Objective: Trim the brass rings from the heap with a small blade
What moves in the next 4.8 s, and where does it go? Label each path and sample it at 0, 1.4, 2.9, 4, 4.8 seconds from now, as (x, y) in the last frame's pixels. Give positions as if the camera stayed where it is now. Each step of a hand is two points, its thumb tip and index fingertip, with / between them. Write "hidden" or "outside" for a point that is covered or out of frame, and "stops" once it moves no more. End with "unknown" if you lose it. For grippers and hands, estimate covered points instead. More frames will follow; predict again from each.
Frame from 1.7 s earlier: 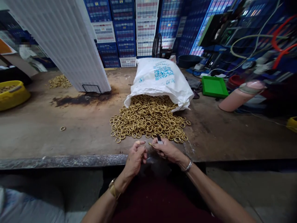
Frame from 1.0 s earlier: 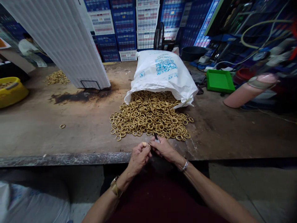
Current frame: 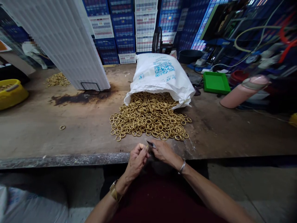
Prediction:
small trimming blade: (151, 144) (154, 139) (149, 147) (150, 130) (151, 139)
brass ring: hidden hidden hidden (144, 130) (142, 142)
left hand: (147, 148)/(147, 154) (145, 144)/(145, 145) (142, 146)/(143, 152) (136, 143)/(136, 145) (141, 143)/(141, 145)
right hand: (153, 147)/(151, 148) (146, 142)/(149, 145) (148, 149)/(147, 152) (145, 132)/(145, 132) (144, 142)/(145, 144)

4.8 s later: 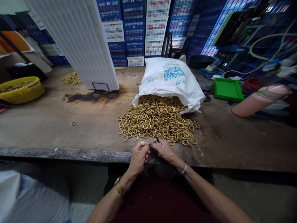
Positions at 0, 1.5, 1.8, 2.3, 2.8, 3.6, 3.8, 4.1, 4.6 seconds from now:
small trimming blade: (158, 141) (154, 149) (151, 148) (152, 137) (147, 129) (156, 139) (155, 138) (155, 139) (151, 146)
brass ring: (149, 144) (149, 148) (148, 149) (146, 151) hidden hidden hidden hidden hidden
left hand: (149, 144)/(148, 146) (149, 146)/(149, 152) (147, 145)/(148, 153) (145, 148)/(145, 154) (139, 146)/(141, 150) (144, 140)/(145, 142) (148, 144)/(148, 144) (147, 144)/(148, 148) (145, 144)/(146, 148)
right hand: (151, 143)/(152, 146) (154, 151)/(153, 154) (153, 150)/(151, 152) (153, 138)/(151, 136) (148, 130)/(146, 129) (148, 140)/(148, 141) (148, 140)/(149, 142) (149, 141)/(149, 144) (151, 148)/(148, 150)

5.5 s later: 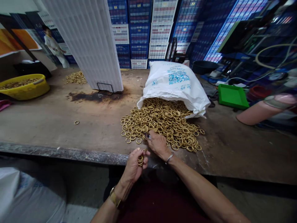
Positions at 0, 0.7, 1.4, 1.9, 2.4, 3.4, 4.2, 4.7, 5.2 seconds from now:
small trimming blade: (148, 136) (156, 144) (160, 142) (161, 147) (157, 153) (139, 143) (160, 143) (162, 146) (162, 144)
bunch of brass rings: (141, 160) (143, 156) hidden hidden hidden (138, 169) (136, 155) (145, 154) (145, 154)
brass ring: hidden (150, 144) (152, 147) (153, 148) (153, 151) hidden hidden hidden hidden
left hand: (143, 149)/(143, 154) (146, 144)/(146, 146) (152, 148)/(151, 150) (154, 151)/(153, 155) (155, 151)/(154, 154) (141, 155)/(142, 160) (145, 150)/(144, 148) (154, 153)/(154, 154) (153, 150)/(154, 153)
right hand: (149, 137)/(150, 136) (154, 144)/(151, 142) (153, 144)/(154, 148) (155, 147)/(154, 150) (159, 155)/(156, 157) (142, 145)/(141, 142) (153, 146)/(155, 149) (156, 151)/(159, 153) (156, 147)/(157, 153)

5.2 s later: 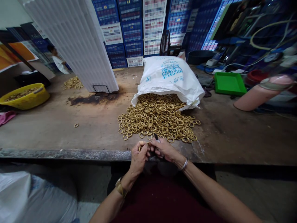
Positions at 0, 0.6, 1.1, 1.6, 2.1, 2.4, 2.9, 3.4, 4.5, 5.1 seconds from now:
small trimming blade: (156, 138) (154, 142) (152, 148) (151, 141) (140, 137) (145, 136) (158, 136) (155, 138) (151, 147) (145, 132)
bunch of brass rings: (140, 148) hidden hidden (139, 153) (135, 158) (134, 155) (141, 154) (139, 148) (138, 150) hidden
left hand: (147, 144)/(148, 146) (148, 146)/(148, 150) (146, 145)/(147, 151) (147, 149)/(148, 153) (137, 147)/(139, 148) (135, 145)/(137, 147) (144, 142)/(145, 141) (148, 144)/(148, 146) (147, 147)/(146, 153) (150, 167)/(147, 175)
right hand: (150, 141)/(152, 147) (149, 143)/(150, 146) (153, 149)/(151, 151) (154, 144)/(152, 144) (144, 138)/(143, 138) (146, 137)/(146, 139) (151, 142)/(153, 144) (149, 141)/(152, 144) (152, 148)/(150, 149) (147, 133)/(147, 133)

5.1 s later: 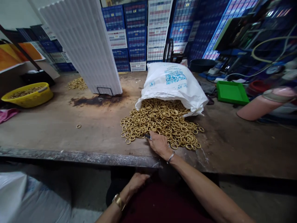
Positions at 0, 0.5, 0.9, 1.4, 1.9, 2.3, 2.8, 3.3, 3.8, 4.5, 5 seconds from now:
small trimming blade: (148, 136) (150, 136) (160, 139) (166, 147) (169, 150) (168, 150) (162, 154) (159, 147) (154, 141) (166, 140) (164, 143)
brass ring: hidden hidden hidden (158, 149) (161, 153) (161, 153) (159, 153) (162, 156) (150, 154) hidden hidden
right hand: (150, 138)/(151, 137) (151, 138)/(150, 137) (157, 139)/(156, 139) (161, 148)/(159, 147) (163, 149)/(162, 152) (162, 150)/(162, 153) (163, 157)/(160, 158) (164, 152)/(161, 151) (156, 143)/(155, 139) (159, 144)/(159, 142) (156, 145)/(158, 147)

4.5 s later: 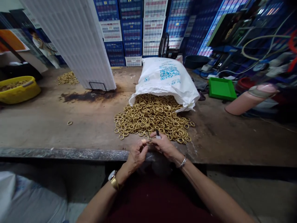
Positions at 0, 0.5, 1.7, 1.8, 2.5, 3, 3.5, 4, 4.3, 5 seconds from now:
small trimming blade: (158, 134) (156, 138) (149, 146) (150, 140) (147, 135) (157, 135) (157, 137) (156, 139) (155, 140) (151, 146)
brass ring: (149, 141) (148, 144) (145, 144) (148, 146) (137, 150) hidden hidden hidden hidden hidden
left hand: (149, 147)/(150, 142) (149, 144)/(149, 146) (146, 145)/(145, 150) (146, 147)/(145, 152) (137, 141)/(138, 146) (146, 145)/(147, 140) (149, 145)/(151, 145) (150, 146)/(150, 149) (147, 146)/(148, 150) (147, 144)/(147, 149)
right hand: (151, 139)/(152, 137) (148, 140)/(150, 142) (151, 147)/(148, 147) (153, 143)/(150, 143) (147, 138)/(148, 136) (151, 140)/(152, 139) (150, 141)/(152, 142) (149, 142)/(152, 144) (148, 142)/(150, 146) (152, 149)/(149, 150)

